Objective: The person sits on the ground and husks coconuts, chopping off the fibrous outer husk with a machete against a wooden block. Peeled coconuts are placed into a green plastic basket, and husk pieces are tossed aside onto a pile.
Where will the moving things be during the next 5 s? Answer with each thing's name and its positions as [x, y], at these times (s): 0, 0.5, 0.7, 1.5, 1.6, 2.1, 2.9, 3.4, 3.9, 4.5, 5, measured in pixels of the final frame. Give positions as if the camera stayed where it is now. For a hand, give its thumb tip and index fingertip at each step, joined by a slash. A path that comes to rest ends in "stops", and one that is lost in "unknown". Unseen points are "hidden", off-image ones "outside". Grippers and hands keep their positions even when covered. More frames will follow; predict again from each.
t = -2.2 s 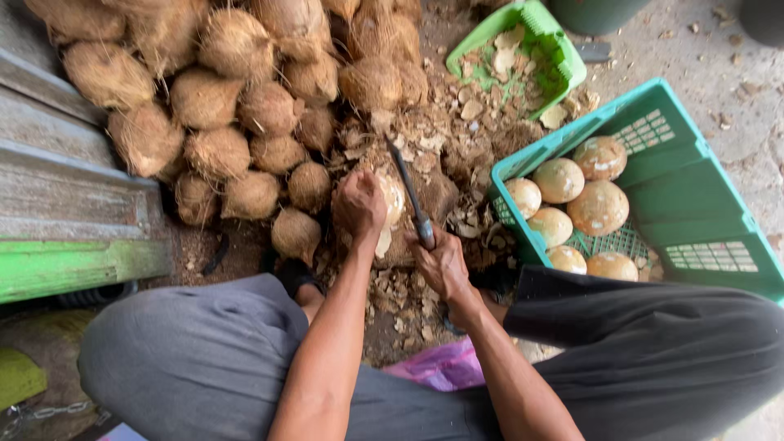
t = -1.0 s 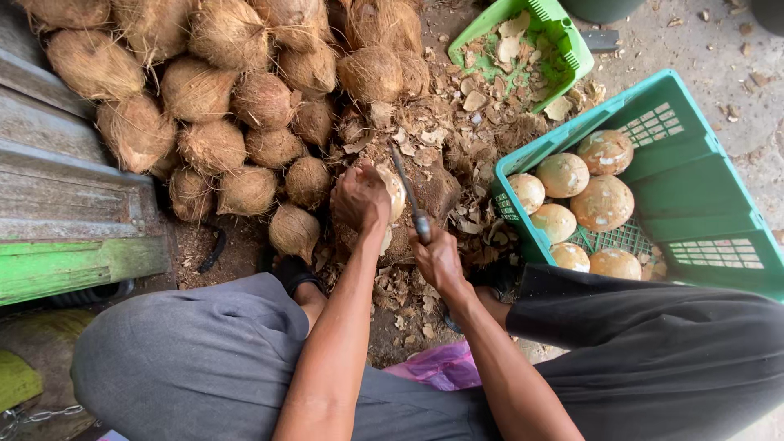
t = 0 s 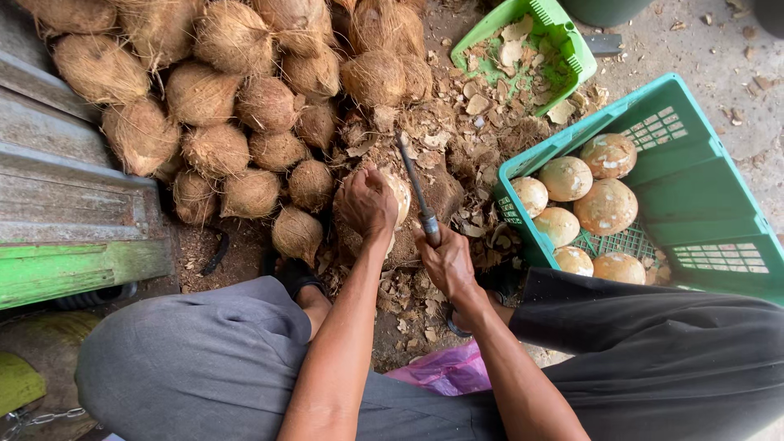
cleaver with wooden handle: [426, 218] [430, 212] [433, 213] [420, 219] [429, 218] [417, 219] [415, 220] [428, 218] [420, 199] [398, 214] [410, 204]
pale peeled coconut: [390, 196] [384, 200] [382, 198] [377, 200] [380, 197] [381, 201] [379, 199] [373, 205] [361, 217] [488, 177] [561, 226]
left hand: [372, 171]/[375, 188] [370, 179]/[372, 184] [367, 179]/[371, 181] [352, 168]/[363, 183] [352, 161]/[363, 174] [362, 157]/[367, 180] [357, 166]/[364, 182] [359, 176]/[358, 185] [383, 220]/[354, 190] [505, 196]/[488, 146] [552, 211]/[548, 179]
right hand: [422, 235]/[430, 250] [422, 238]/[438, 246] [420, 240]/[435, 244] [417, 233]/[422, 245] [422, 231]/[430, 246] [415, 235]/[423, 247] [414, 233]/[417, 247] [413, 231]/[419, 242] [404, 216]/[412, 228] [384, 223]/[390, 235] [393, 221]/[399, 234]

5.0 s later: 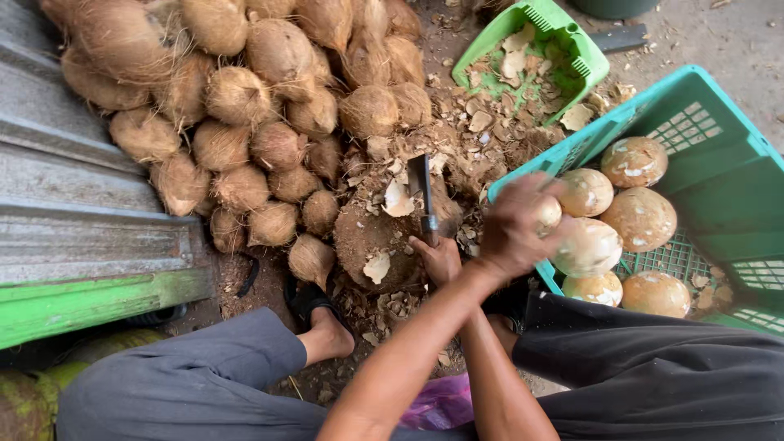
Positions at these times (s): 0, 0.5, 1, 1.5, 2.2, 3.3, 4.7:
cleaver with wooden handle: [429, 222] [413, 228] [541, 180] [450, 199] [452, 221] [446, 227] [438, 239]
brown fibrous coconut: [311, 258] [321, 256] [321, 250] [329, 197] [379, 215] [376, 226] [379, 224]
left hand: [566, 226]/[559, 191] [334, 241]/[322, 250] [339, 232]/[318, 249] [356, 190]/[309, 178] [371, 188]/[371, 203] [364, 208]/[363, 202] [372, 201]/[370, 202]
right hand: [412, 239]/[420, 252] [404, 252]/[416, 264] [507, 185]/[513, 202] [442, 224]/[443, 230] [433, 250]/[433, 249] [434, 256]/[436, 265] [424, 257]/[438, 272]

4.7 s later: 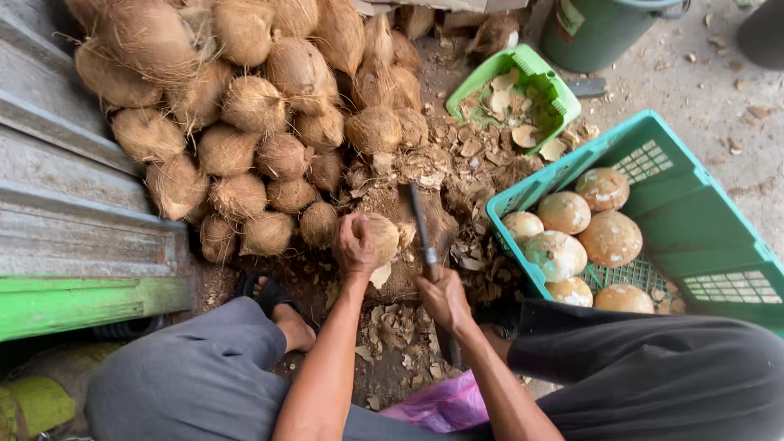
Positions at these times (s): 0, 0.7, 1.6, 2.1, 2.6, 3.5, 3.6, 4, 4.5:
cleaver with wooden handle: [429, 255] [418, 261] [419, 253] [412, 206] [503, 106] [470, 202] [462, 217] [458, 230] [454, 242]
brown fibrous coconut: [372, 239] [374, 235] [373, 232] [353, 237] [360, 238] [378, 231] [377, 230] [371, 236] [366, 239]
left hand: [365, 217]/[361, 219] [394, 247]/[363, 203] [397, 241]/[368, 207] [359, 236]/[335, 224] [361, 231]/[340, 225] [380, 210]/[366, 212] [373, 207]/[366, 216] [363, 214]/[359, 223] [358, 218]/[353, 223]
right hand: [415, 272]/[428, 286] [408, 281]/[420, 294] [407, 273]/[423, 284] [407, 227]/[418, 228] [498, 114]/[513, 108] [452, 228]/[456, 222] [447, 244]/[450, 243] [438, 256]/[440, 270] [428, 265]/[432, 282]

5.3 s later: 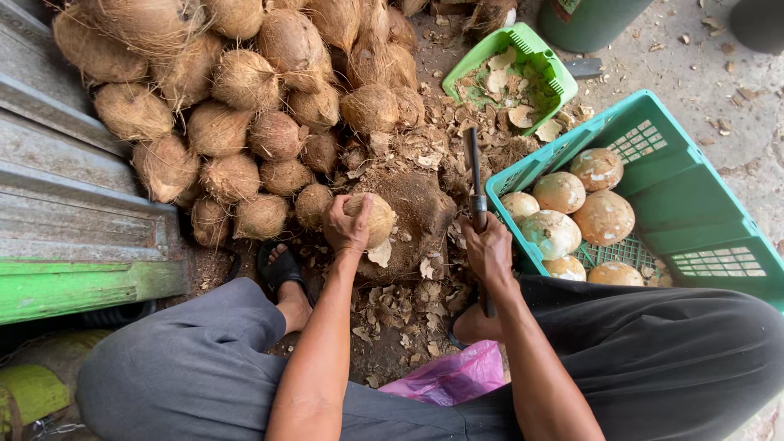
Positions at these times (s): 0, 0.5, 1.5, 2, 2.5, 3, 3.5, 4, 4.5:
cleaver with wooden handle: [479, 205] [423, 242] [419, 206] [424, 202] [422, 223] [441, 221] [452, 221] [431, 238] [411, 237]
pale coconut shell fragment: [380, 254] [380, 254] [377, 252] [406, 280] hidden hidden hidden hidden hidden
left hand: [366, 195]/[353, 201] [352, 187]/[354, 208] [380, 249]/[364, 252] [397, 287]/[387, 271] [342, 191]/[334, 197] [343, 191]/[356, 209] [350, 192]/[364, 212] [350, 192]/[363, 211] [354, 192]/[362, 206]
right hand: [460, 218]/[468, 231] [412, 256]/[430, 273] [401, 223]/[408, 231] [407, 218]/[415, 230] [410, 240]/[419, 245] [428, 247]/[432, 251] [425, 239]/[432, 257] [421, 244]/[419, 253] [407, 254]/[414, 268]

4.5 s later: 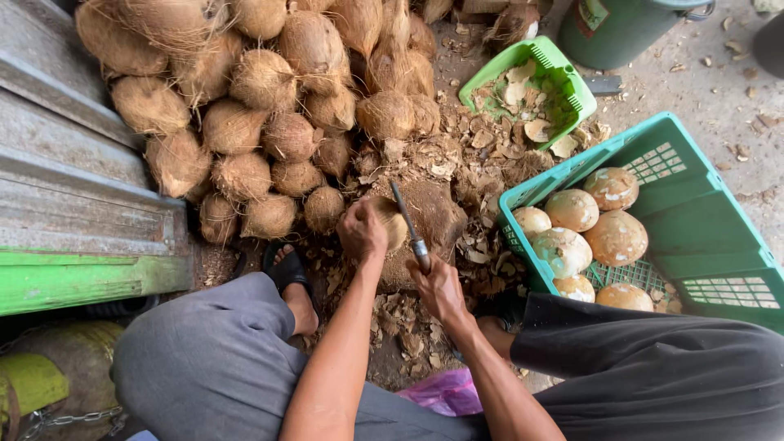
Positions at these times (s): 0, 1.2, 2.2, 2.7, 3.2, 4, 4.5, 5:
cleaver with wooden handle: [418, 245] [435, 234] [431, 246] [433, 242] [422, 246] [428, 248] [431, 234] [439, 233]
brown fibrous coconut: [380, 223] [386, 231] [384, 221] [383, 222] [382, 225] [384, 222] [391, 237] [387, 219]
left hand: [363, 196]/[369, 210] [392, 212]/[366, 209] [370, 190]/[374, 201] [369, 194]/[371, 202] [372, 197]/[373, 201] [373, 200]/[374, 208] [405, 228]/[375, 208] [412, 240]/[368, 192]
right hand: [412, 262]/[419, 277] [420, 257]/[434, 271] [421, 258]/[425, 266] [421, 260]/[421, 259] [417, 260]/[424, 277] [418, 262]/[436, 278] [428, 256]/[439, 270] [430, 250]/[441, 262]

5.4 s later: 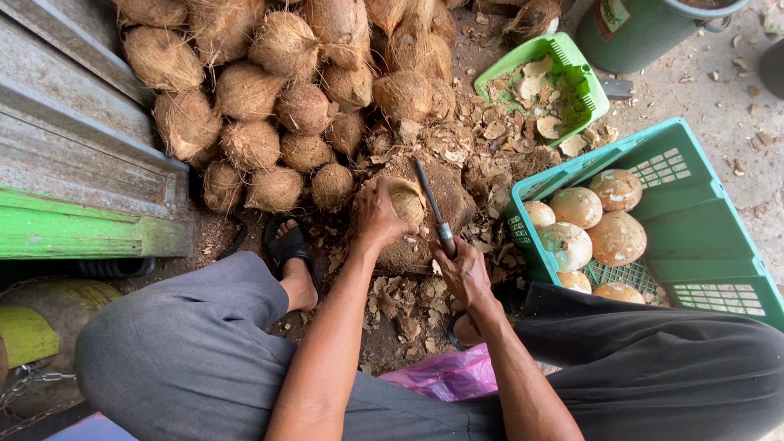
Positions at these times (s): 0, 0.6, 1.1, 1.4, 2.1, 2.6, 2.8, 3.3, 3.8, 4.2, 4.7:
cleaver with wooden handle: [443, 230] [440, 231] [453, 222] [453, 213] [432, 227] stops
brown fibrous coconut: [397, 206] [397, 210] [397, 211] [397, 193] [385, 96] [329, 79] [149, 117] outside outside outside outside
small coconut cap with white flesh: hidden hidden [421, 178] [421, 178] [445, 36] [523, 26] [494, 94] [494, 147] [488, 158] [452, 183] [437, 190]
left hand: [415, 233]/[390, 183] [420, 234]/[383, 176] [420, 239]/[383, 181] [417, 222]/[377, 165] [417, 161]/[351, 48] [370, 146]/[290, 27] [220, 209]/[110, 95] outside outside outside outside
right hand: [433, 244]/[441, 260] [432, 246]/[443, 261] [443, 233]/[452, 242] [445, 227]/[455, 239] [503, 54]/[459, 64] [550, 25]/[546, 31] [521, 89]/[518, 91] [512, 138]/[515, 139] [504, 148]/[507, 148] [467, 176]/[470, 183] [451, 185]/[456, 189]

